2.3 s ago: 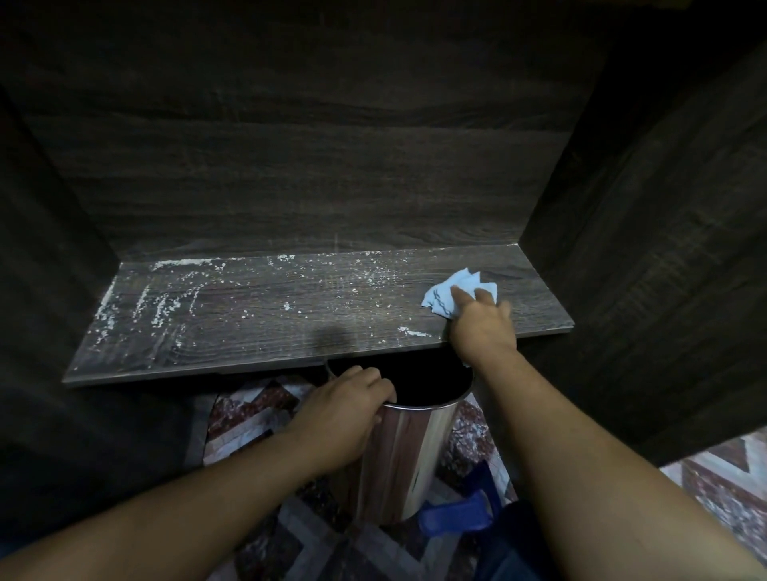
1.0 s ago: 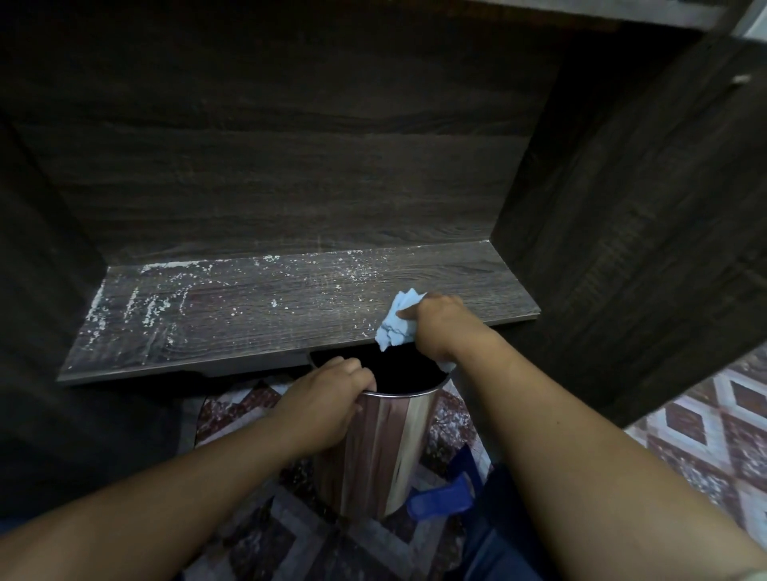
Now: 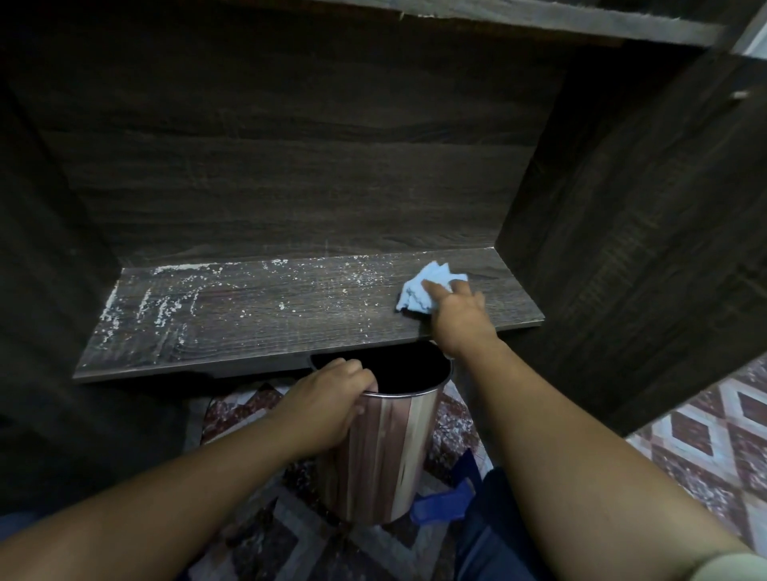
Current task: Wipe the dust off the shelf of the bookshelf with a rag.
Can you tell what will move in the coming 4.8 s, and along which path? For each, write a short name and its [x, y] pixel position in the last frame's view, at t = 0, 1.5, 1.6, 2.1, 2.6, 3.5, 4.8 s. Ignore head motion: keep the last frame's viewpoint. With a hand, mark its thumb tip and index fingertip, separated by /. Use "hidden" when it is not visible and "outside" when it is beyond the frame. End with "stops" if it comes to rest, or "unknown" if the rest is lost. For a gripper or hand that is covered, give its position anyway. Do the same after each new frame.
light blue rag: [428, 289] [388, 286] [389, 290] [388, 314] [412, 288] [378, 331] [363, 346]
wood-patterned trash can: [378, 425] [371, 411] [372, 414] [371, 434] [371, 434] [363, 445] [356, 441]
left hand: [366, 403]/[372, 391] [364, 392]/[372, 377] [364, 395]/[372, 380] [361, 410]/[372, 396] [356, 415]/[369, 400] [351, 419]/[361, 409] [344, 413]/[354, 400]
right hand: [446, 312]/[427, 278] [404, 315]/[384, 278] [405, 321]/[384, 283] [406, 333]/[384, 310] [427, 309]/[412, 282] [402, 337]/[375, 320] [385, 353]/[371, 336]

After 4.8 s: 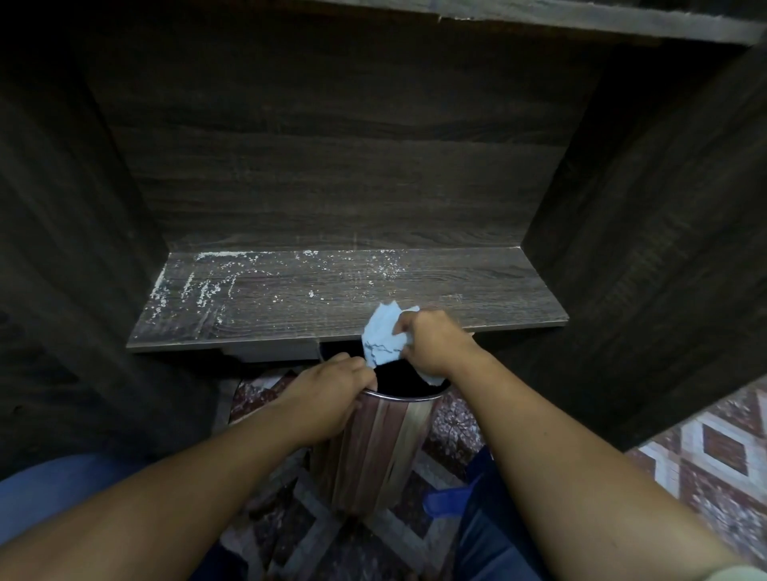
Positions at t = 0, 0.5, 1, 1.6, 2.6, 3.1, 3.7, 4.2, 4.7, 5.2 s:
light blue rag: [386, 334] [448, 271] [436, 253] [400, 271] [396, 325] [398, 309] [393, 322] [427, 251] [400, 225] [386, 243]
wood-patterned trash can: [376, 422] [381, 421] [390, 405] [387, 409] [375, 422] [373, 418] [374, 426] [376, 412] [378, 400] [378, 397]
left hand: [365, 395]/[376, 384] [370, 394]/[384, 384] [373, 386]/[388, 381] [369, 384]/[387, 378] [372, 392]/[374, 388] [371, 386]/[369, 383] [371, 391]/[373, 385] [372, 382]/[383, 371] [374, 377]/[384, 365] [371, 376]/[379, 368]
right hand: [406, 342]/[394, 325] [451, 289]/[452, 260] [434, 271]/[439, 244] [411, 287]/[399, 265] [416, 335]/[395, 314] [418, 329]/[398, 304] [415, 324]/[405, 307] [434, 266]/[438, 248] [417, 250]/[411, 237] [403, 258]/[389, 241]

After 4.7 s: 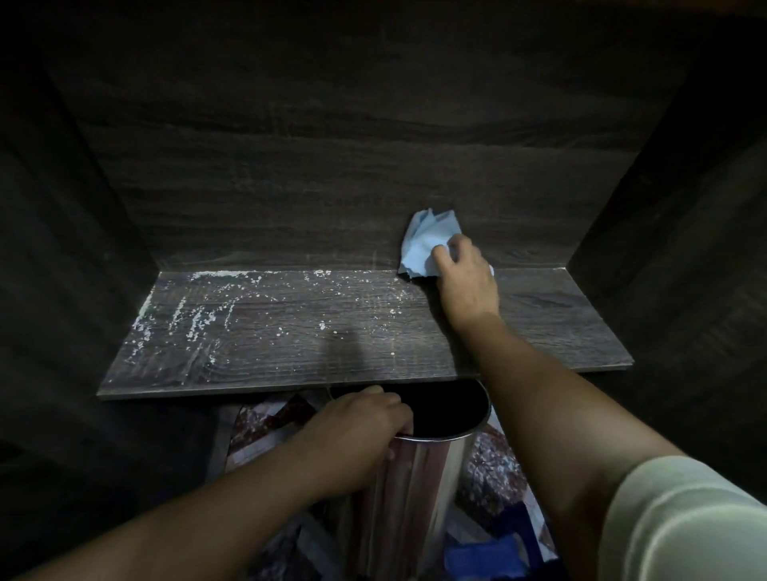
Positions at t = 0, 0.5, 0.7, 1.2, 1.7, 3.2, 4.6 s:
light blue rag: [429, 243] [410, 263] [410, 267] [418, 291] [430, 327] [437, 320] [424, 380]
wood-patterned trash can: [404, 472] [404, 468] [403, 470] [398, 476] [402, 489] [397, 511] [384, 514]
left hand: [398, 440]/[411, 425] [395, 439]/[404, 428] [390, 437]/[407, 428] [391, 443]/[403, 431] [388, 453]/[399, 443] [385, 474]/[397, 463] [364, 478]/[381, 468]
right hand: [448, 275]/[442, 258] [430, 282]/[414, 260] [428, 285]/[420, 268] [437, 316]/[425, 292] [451, 359]/[437, 333] [465, 346]/[441, 315] [454, 407]/[415, 376]

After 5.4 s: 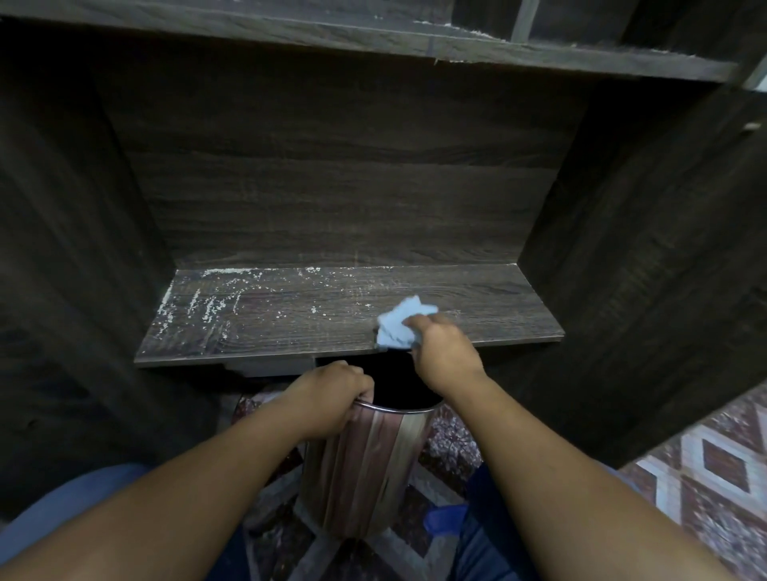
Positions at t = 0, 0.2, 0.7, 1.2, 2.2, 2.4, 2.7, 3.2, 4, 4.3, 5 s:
light blue rag: [403, 322] [399, 348] [513, 277] [511, 271] [384, 270] [377, 273] [376, 283] [382, 328] [403, 313] [376, 331] [387, 371]
wood-patterned trash can: [367, 441] [368, 444] [394, 429] [400, 407] [397, 407] [389, 408] [379, 410] [374, 428] [375, 436] [373, 442] [367, 442]
left hand: [356, 408]/[366, 403] [359, 408]/[369, 403] [388, 396]/[397, 386] [392, 394]/[400, 381] [385, 381]/[392, 367] [378, 384]/[386, 370] [369, 389]/[377, 379] [361, 400]/[372, 392] [361, 406]/[375, 398] [359, 410]/[372, 403] [358, 407]/[365, 404]
right hand: [422, 343]/[405, 317] [422, 362]/[401, 340] [505, 304]/[499, 271] [500, 291]/[512, 272] [391, 293]/[376, 269] [398, 288]/[373, 263] [395, 288]/[369, 274] [395, 336]/[371, 324] [418, 330]/[407, 308] [394, 344]/[373, 328] [408, 366]/[392, 349]

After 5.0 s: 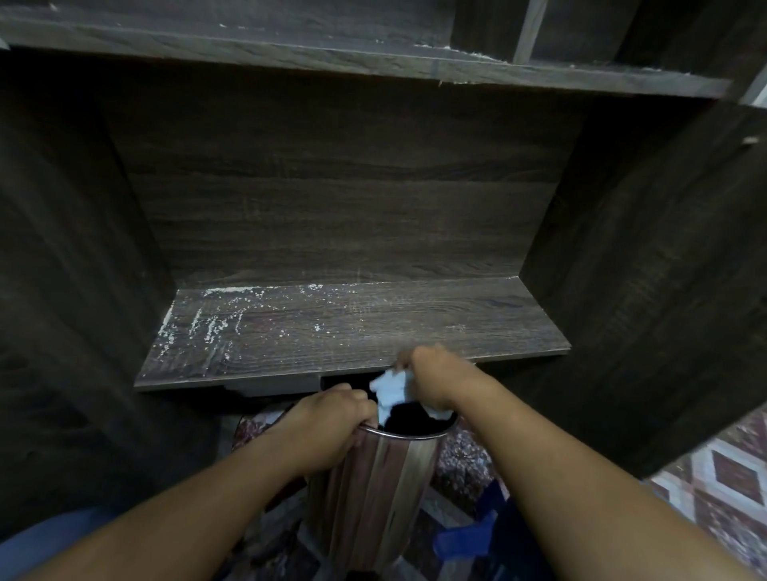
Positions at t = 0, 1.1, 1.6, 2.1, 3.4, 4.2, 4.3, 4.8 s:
light blue rag: [394, 389] [402, 384] [386, 367] [387, 331] [409, 343] [379, 307] [372, 308] [348, 302]
wood-patterned trash can: [376, 465] [374, 462] [375, 464] [380, 448] [368, 426] [365, 430] [365, 431] [362, 445]
left hand: [366, 428]/[374, 425] [363, 428]/[376, 422] [364, 424]/[374, 423] [367, 440]/[370, 436] [381, 345]/[372, 325] [354, 318]/[361, 287] [347, 319]/[353, 287] [323, 317]/[324, 285]
right hand: [416, 384]/[398, 366] [429, 380]/[391, 374] [413, 364]/[396, 348] [416, 359]/[396, 325] [412, 400]/[410, 389] [381, 463]/[368, 449] [378, 456]/[366, 447] [375, 442]/[366, 435]

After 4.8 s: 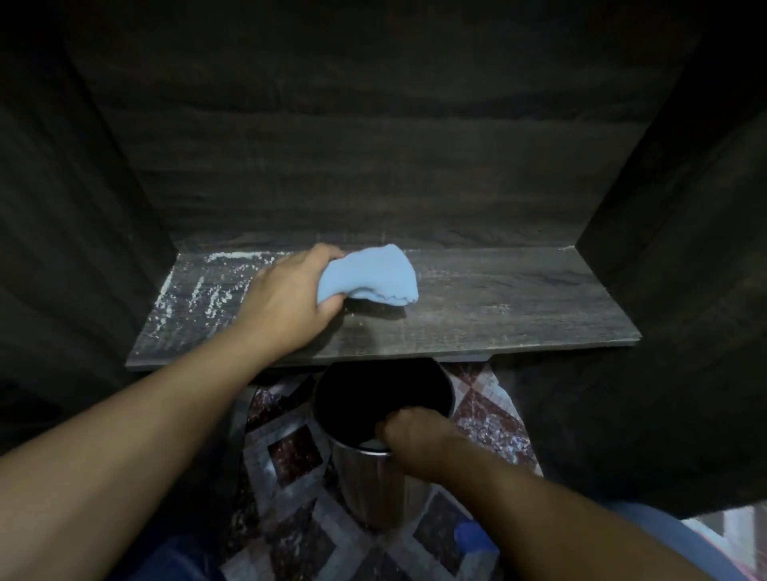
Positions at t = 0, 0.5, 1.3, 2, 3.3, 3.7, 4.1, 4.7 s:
light blue rag: [369, 276] [362, 252] [382, 232] [387, 250] [387, 306] [387, 327] [383, 359] [368, 316]
wood-patterned trash can: [382, 437] [392, 440] [388, 415] [396, 412] [382, 428] [374, 439] [367, 452] [381, 443]
left hand: [339, 293]/[340, 255] [342, 263]/[334, 234] [358, 239]/[360, 240] [366, 263]/[382, 229] [365, 321]/[379, 288] [363, 339]/[376, 304] [355, 363]/[375, 333] [356, 335]/[353, 300]
right hand: [397, 436]/[387, 426] [414, 426]/[402, 413] [417, 419]/[404, 416] [416, 405]/[401, 394] [410, 431]/[394, 419] [404, 443]/[388, 432] [403, 454]/[389, 442] [411, 449]/[396, 441]

